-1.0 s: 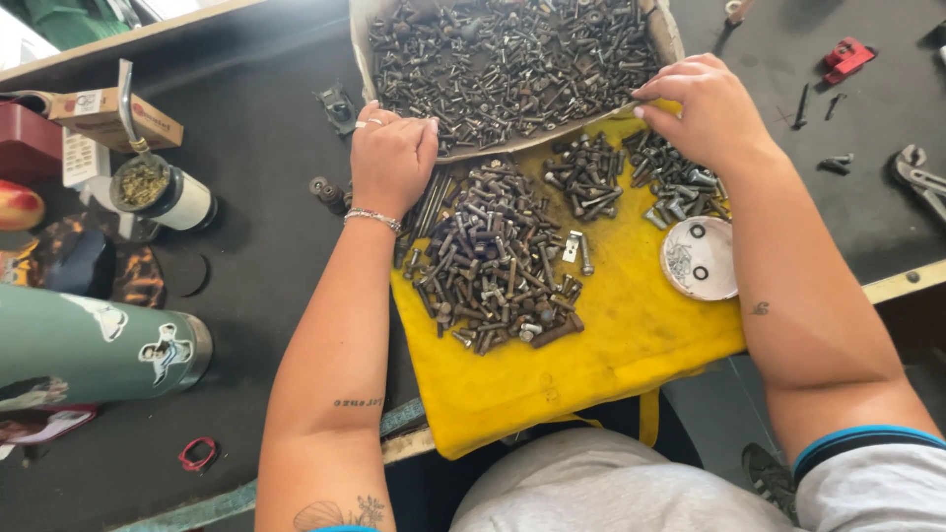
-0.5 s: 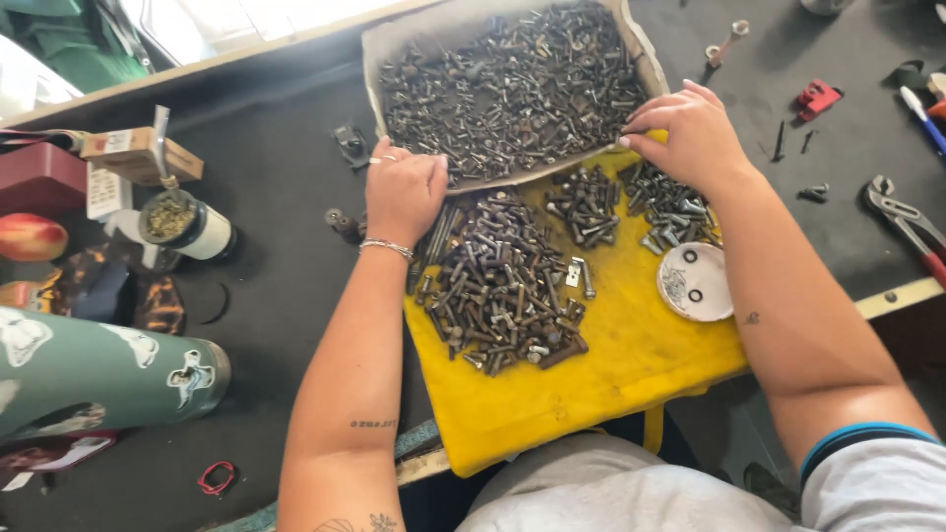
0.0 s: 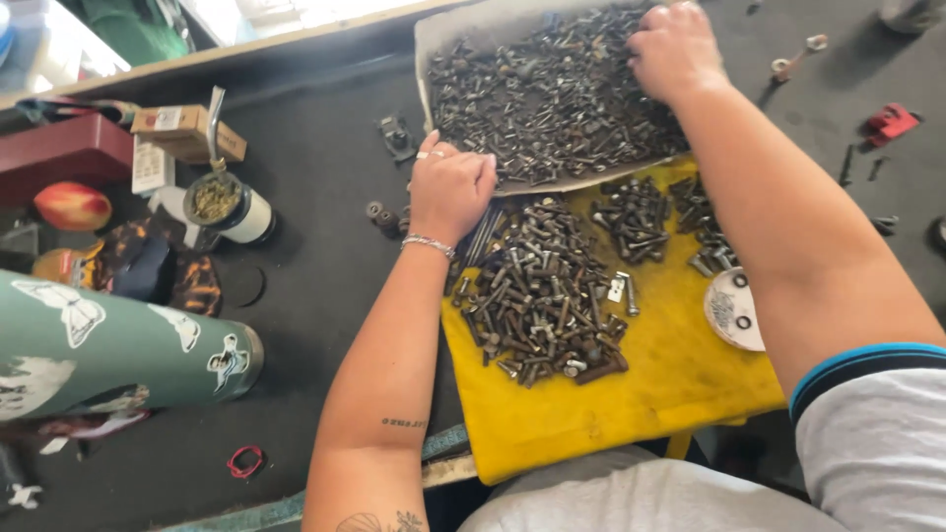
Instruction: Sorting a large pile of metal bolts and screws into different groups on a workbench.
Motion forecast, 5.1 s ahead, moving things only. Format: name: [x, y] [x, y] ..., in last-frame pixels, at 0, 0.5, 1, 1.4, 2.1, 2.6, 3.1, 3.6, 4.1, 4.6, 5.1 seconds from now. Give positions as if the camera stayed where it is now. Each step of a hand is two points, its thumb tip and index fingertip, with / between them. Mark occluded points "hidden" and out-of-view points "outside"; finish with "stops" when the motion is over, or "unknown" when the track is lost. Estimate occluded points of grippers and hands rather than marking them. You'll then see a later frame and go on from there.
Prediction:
small dark metal bolt: hidden [628, 43] [606, 221] hidden hidden hidden hidden hidden hidden hidden hidden
left hand: [490, 157]/[480, 186] [487, 157]/[480, 183] [489, 156]/[478, 179] [489, 156]/[475, 182] [492, 154]/[480, 182] [490, 155]/[487, 176] [487, 156]/[491, 166] [489, 151]/[490, 168] [491, 152]/[481, 182] stops
right hand: [628, 64]/[632, 50] [627, 55]/[633, 37] [605, 223]/[607, 204] [607, 323]/[590, 292] [707, 185]/[719, 118] [713, 188]/[709, 133] [728, 188]/[709, 136] [722, 186]/[709, 134] [710, 165]/[696, 136] [651, 131]/[648, 126] [641, 128]/[648, 120]

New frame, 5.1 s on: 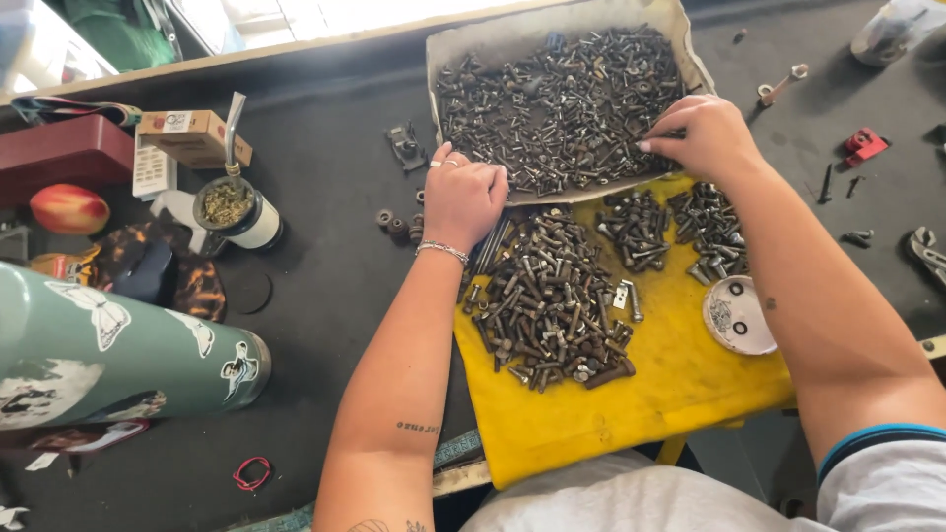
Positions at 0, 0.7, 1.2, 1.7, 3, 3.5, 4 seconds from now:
small dark metal bolt: [643, 140] [597, 356] hidden hidden hidden hidden hidden
right hand: [644, 146]/[650, 139] [602, 361]/[605, 345] [663, 206]/[665, 173] [668, 206]/[666, 172] stops

